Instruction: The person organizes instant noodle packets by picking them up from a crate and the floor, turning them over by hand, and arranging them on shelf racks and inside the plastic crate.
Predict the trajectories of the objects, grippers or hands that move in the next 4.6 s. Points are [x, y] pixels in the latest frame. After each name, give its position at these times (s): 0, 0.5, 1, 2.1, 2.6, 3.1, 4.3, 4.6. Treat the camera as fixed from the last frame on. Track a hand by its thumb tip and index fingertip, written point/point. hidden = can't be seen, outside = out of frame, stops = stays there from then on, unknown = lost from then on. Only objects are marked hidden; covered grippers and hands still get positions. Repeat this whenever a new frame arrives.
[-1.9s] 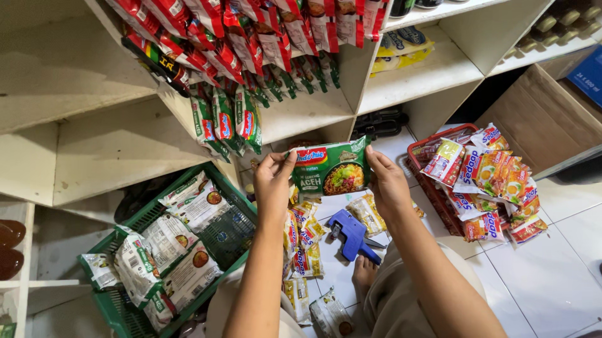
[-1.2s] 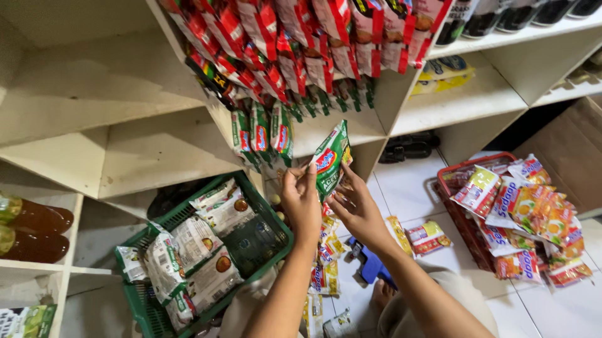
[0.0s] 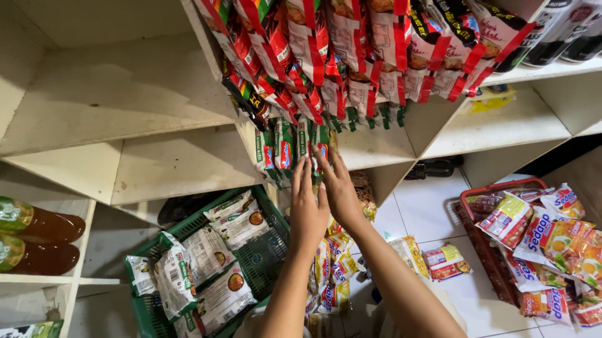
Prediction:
green Indomie Aceh noodle packet: [243, 225] [243, 225] [243, 225] [243, 225] [234, 219] [302, 226] [382, 208] [387, 209]
left hand: [322, 186]/[307, 159] [320, 187]/[305, 160] [321, 184]/[302, 155] [221, 252]/[205, 224] [239, 253]/[208, 222] [283, 223]/[283, 216] [386, 208]/[380, 176] [333, 184]/[343, 181]
right hand: [324, 184]/[320, 146] [322, 182]/[334, 143] [324, 183]/[337, 146] [237, 242]/[222, 213] [242, 249]/[238, 225] [313, 242]/[312, 218] [416, 194]/[395, 194] [430, 196]/[407, 198]

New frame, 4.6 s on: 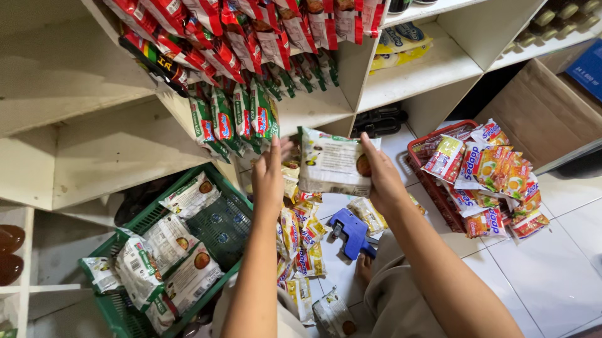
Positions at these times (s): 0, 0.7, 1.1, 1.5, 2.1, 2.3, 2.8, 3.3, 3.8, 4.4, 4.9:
green Indomie Aceh noodle packet: [336, 163] [313, 165] [311, 163] [319, 164] [312, 162] [296, 157] [303, 158] [314, 140] [309, 149] [311, 150] [321, 135]
left hand: [274, 141]/[287, 140] [271, 138]/[275, 139] [276, 140]/[280, 141] [302, 147]/[302, 149] [283, 146]/[285, 146] [257, 145]/[260, 145] [256, 149]/[261, 148] [292, 148]/[296, 142] [290, 148]/[294, 142] [289, 152]/[290, 141] [297, 155]/[295, 148]
right hand: [366, 139]/[347, 146] [349, 149]/[336, 147] [352, 154]/[345, 153] [308, 167]/[316, 133] [309, 176]/[312, 141] [332, 164]/[344, 126] [325, 174]/[324, 157] [314, 184]/[312, 160] [316, 164]/[314, 135] [350, 151]/[340, 149] [363, 143]/[347, 145]

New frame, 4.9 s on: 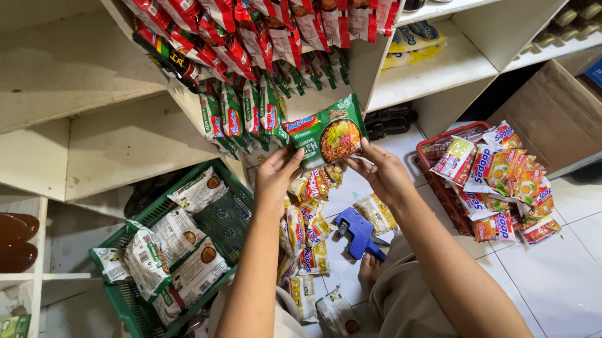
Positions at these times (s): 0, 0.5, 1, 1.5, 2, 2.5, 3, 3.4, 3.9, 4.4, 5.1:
green Indomie Aceh noodle packet: [325, 133] [330, 133] [311, 127] [288, 112] [285, 105] stops
green Indomie Aceh noodle packet: [198, 191] [198, 191] [198, 191] [198, 191] [198, 191] [198, 191] [198, 191] [198, 191] [198, 191] [207, 217] [319, 185]
left hand: [301, 153]/[299, 146] [292, 144]/[295, 142] [297, 142]/[287, 141] [295, 140]/[281, 127] [290, 140]/[279, 116] [289, 138]/[277, 115] [246, 148]/[229, 124] [162, 207]/[137, 184] [166, 236]/[156, 201] [196, 219]/[180, 206] [289, 175]/[292, 151]
right hand: [367, 142]/[352, 144] [373, 138]/[358, 144] [353, 135]/[354, 122] [296, 146]/[300, 114] [289, 132]/[296, 106] [290, 137]/[298, 104] [280, 152]/[281, 116] [213, 212]/[193, 182] [197, 218]/[171, 194] [202, 225]/[204, 207] [324, 175]/[316, 179]

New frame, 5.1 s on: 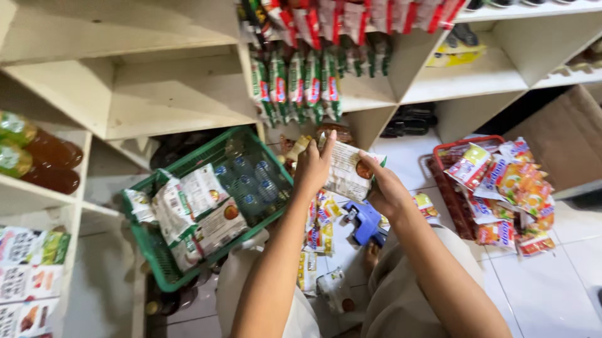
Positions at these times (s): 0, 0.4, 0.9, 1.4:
green Indomie Aceh noodle packet: [348, 169] [396, 168] [402, 169] [396, 165]
left hand: [325, 153]/[334, 130] [389, 142]/[370, 124] [361, 139]/[343, 121] [383, 152]/[389, 125]
right hand: [363, 156]/[352, 160] [435, 148]/[401, 151] [450, 149]/[419, 150] [441, 146]/[410, 146]

